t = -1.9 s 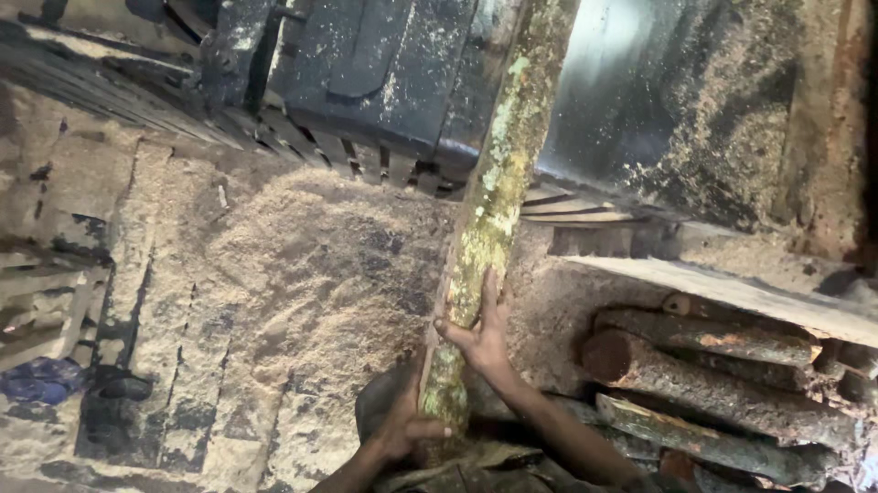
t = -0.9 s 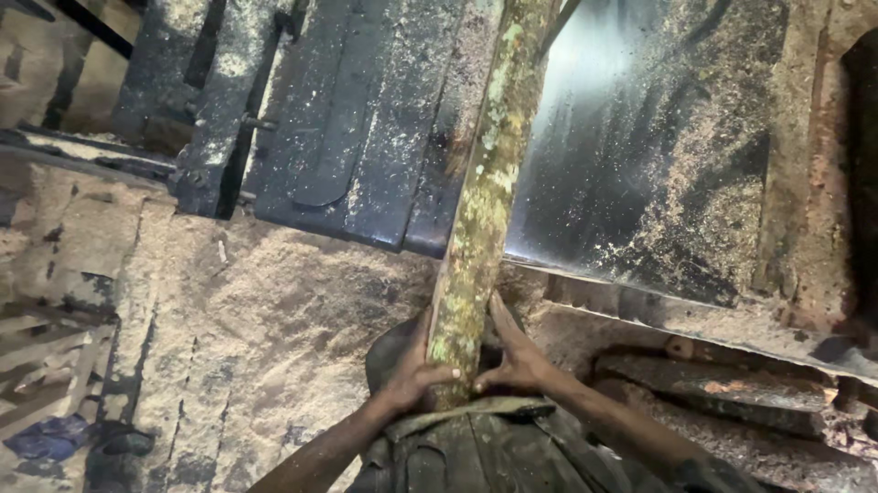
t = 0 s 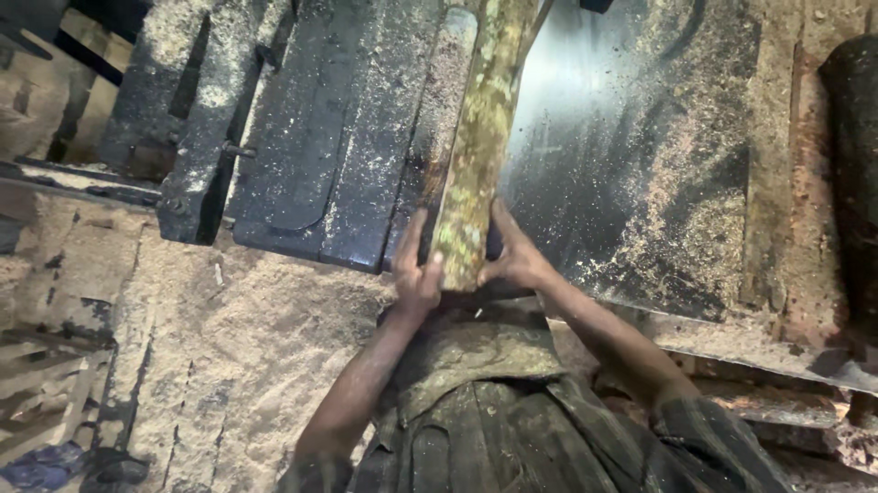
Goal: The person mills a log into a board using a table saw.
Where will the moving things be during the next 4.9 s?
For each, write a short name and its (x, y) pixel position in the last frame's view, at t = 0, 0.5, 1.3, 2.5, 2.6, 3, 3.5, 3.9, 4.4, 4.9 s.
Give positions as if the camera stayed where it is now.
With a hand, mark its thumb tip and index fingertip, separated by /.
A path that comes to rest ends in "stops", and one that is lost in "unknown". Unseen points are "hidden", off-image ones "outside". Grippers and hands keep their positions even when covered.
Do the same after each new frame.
mossy yellow-green log: (483, 137) (481, 71) hidden hidden hidden hidden hidden hidden hidden hidden
dark crooked log: hidden hidden hidden outside outside outside (848, 279) (810, 281) (769, 244) (654, 295)
left hand: (435, 255)/(420, 215) (429, 124)/(423, 97) (247, 158)/(267, 128) (471, 329)/(476, 313) (503, 340)/(511, 324) (610, 332)/(625, 309) (780, 357)/(766, 298) (788, 350)/(742, 279) (713, 317)/(684, 264) (592, 400)/(587, 374)
right hand: (473, 278)/(496, 195) (477, 234)/(497, 207) (524, 378)/(528, 378) outside outside outside outside (742, 372)/(772, 370) (690, 311)/(740, 285) (578, 450)/(630, 377)

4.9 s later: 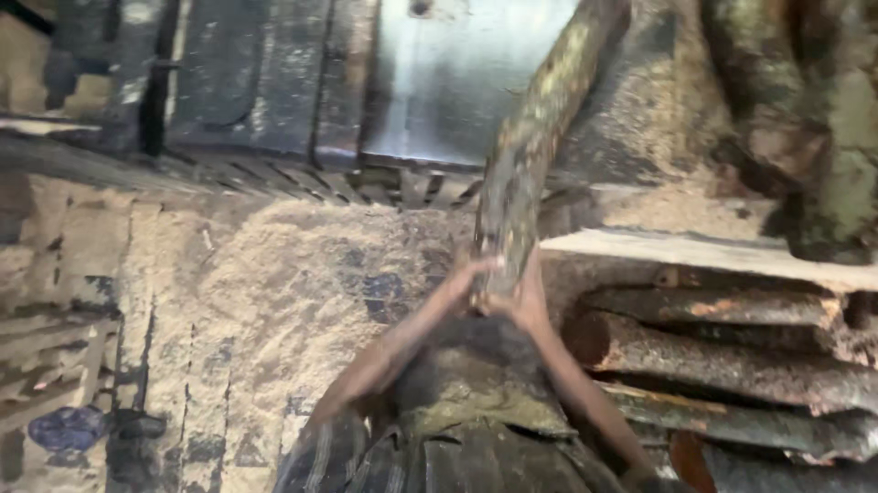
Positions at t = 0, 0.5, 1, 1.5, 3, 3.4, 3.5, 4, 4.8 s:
dark crooked log: (532, 144) (412, 175) (383, 53) outside outside outside outside outside (330, 9)
left hand: (499, 262)/(501, 246) (439, 323)/(450, 302) (434, 225)/(443, 220) (434, 161)/(442, 166) (434, 29)/(444, 34) (433, 70)/(410, 50) (427, 71)/(396, 38) (426, 156)/(392, 115) (435, 239)/(423, 210)
right hand: (480, 301)/(526, 232) (428, 337)/(472, 263) (425, 242)/(461, 165) (428, 170)/(465, 104) outside outside outside outside (432, 268)/(475, 209)

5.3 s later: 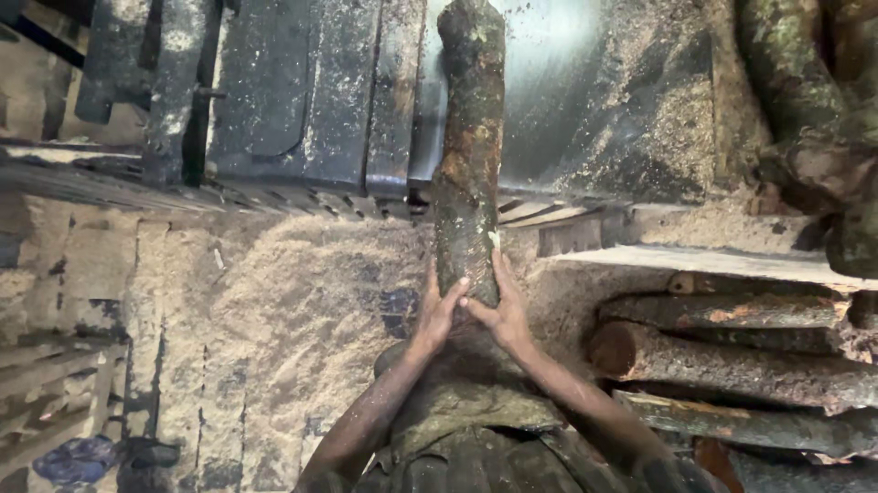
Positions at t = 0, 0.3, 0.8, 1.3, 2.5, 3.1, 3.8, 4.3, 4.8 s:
dark crooked log: (469, 153) (465, 129) (462, 91) (469, 44) outside (532, 15) (575, 59) (560, 104) (465, 203)
dark metal guide plate: (298, 89) (298, 89) (298, 89) (298, 89) (298, 50) (349, 171) (283, 93) (296, 77) (296, 77)
left hand: (464, 280)/(435, 255) (466, 275)/(441, 251) (473, 239)/(459, 222) (474, 179)/(461, 163) (319, 117)/(259, 101) (357, 318)/(354, 299) (287, 227)/(297, 209) (379, 240)/(390, 242) (400, 333)/(431, 334)
right hand: (464, 301)/(500, 250) (468, 295)/(501, 245) (477, 263)/(506, 215) (478, 200)/(506, 159) (493, 28)/(508, 23) (397, 206)/(386, 208) (377, 164)/(398, 129) (556, 107)/(605, 65) (430, 291)/(476, 229)

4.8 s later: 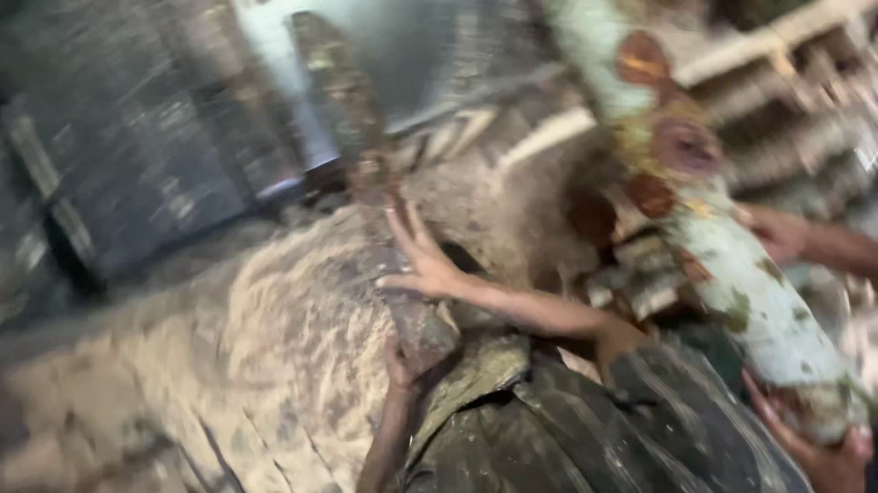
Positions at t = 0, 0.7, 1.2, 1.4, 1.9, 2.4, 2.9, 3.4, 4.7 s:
dark crooked log: (373, 185) (314, 144) (283, 109) (284, 108) (267, 54) (241, 9) outside hidden hidden
pale knotted log: (686, 192) (686, 192) (686, 192) (686, 192) (686, 192) outside (438, 36) (487, 173) (412, 236)
left hand: (385, 329)/(414, 315) (380, 294)/(335, 268) (350, 261)/(314, 232) (354, 250)/(317, 228) (302, 158)/(283, 135) (245, 82)/(219, 74) (436, 161)/(404, 148) (538, 312)/(522, 295) (485, 378)/(482, 351)
right hand: (380, 284)/(390, 207) (321, 219)/(330, 155) (374, 251)/(370, 197) (392, 256)/(381, 209) (351, 168)/(351, 125) (528, 10)/outside (427, 126)/(457, 83) (509, 293)/(515, 229) (501, 403)/(496, 316)

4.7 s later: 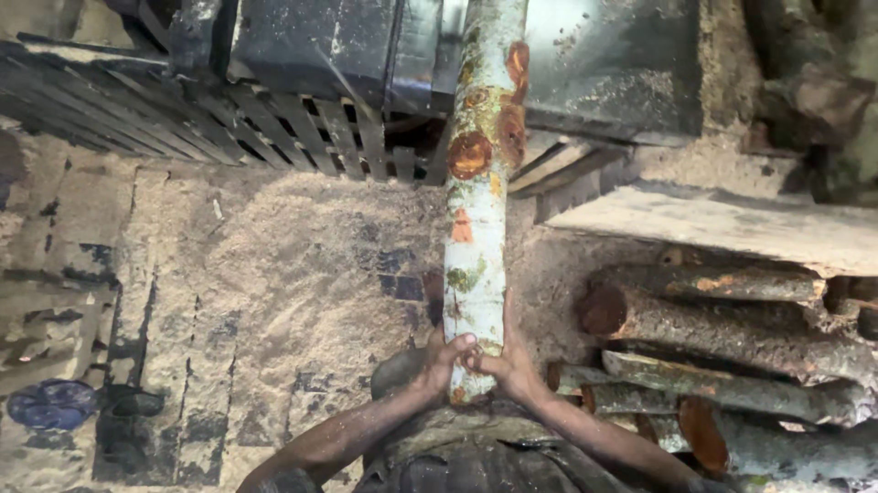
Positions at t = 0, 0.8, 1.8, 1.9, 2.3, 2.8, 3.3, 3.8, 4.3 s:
pale knotted log: (483, 178) (487, 82) outside outside outside outside outside outside (564, 165)
dark metal guide plate: (318, 41) (318, 41) (318, 41) (318, 41) (318, 41) (301, 16) (311, 24) (318, 35) (318, 35)
left hand: (467, 338)/(472, 320) (462, 262)/(470, 247) (488, 134)/(469, 108) (487, 121)/(473, 105) (490, 52)/(489, 39) (364, 143)/(350, 153) outside (427, 147)/(375, 88) (523, 287)/(522, 272)
right hand: (475, 361)/(508, 291) (469, 277)/(505, 215) (496, 151)/(529, 98) (497, 132)/(528, 84) (515, 52)/(539, 14) outside (443, 80)/(451, 67) (569, 78)/(652, 18) (512, 235)/(564, 186)

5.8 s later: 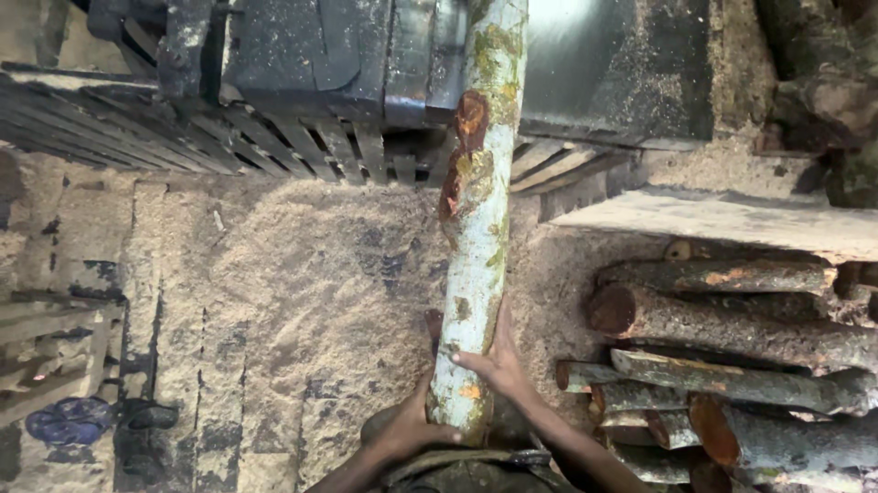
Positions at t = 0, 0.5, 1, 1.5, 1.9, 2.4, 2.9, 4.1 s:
pale knotted log: (480, 212) (476, 168) (473, 100) (485, 41) (492, 14) outside outside (525, 187)
left hand: (460, 438)/(440, 363) (441, 394)/(426, 327) (442, 328)/(423, 271) (454, 252)/(432, 208) (463, 190)/(442, 154) (472, 48)/(448, 23) (421, 53)/outside (497, 346)/(483, 297)
right hand: (451, 359)/(508, 289) (481, 397)/(497, 320) (473, 333)/(495, 255) (484, 265)/(503, 199) (487, 195)/(508, 141) (496, 48)/(510, 23) (591, 90)/(620, 79) (492, 265)/(534, 210)

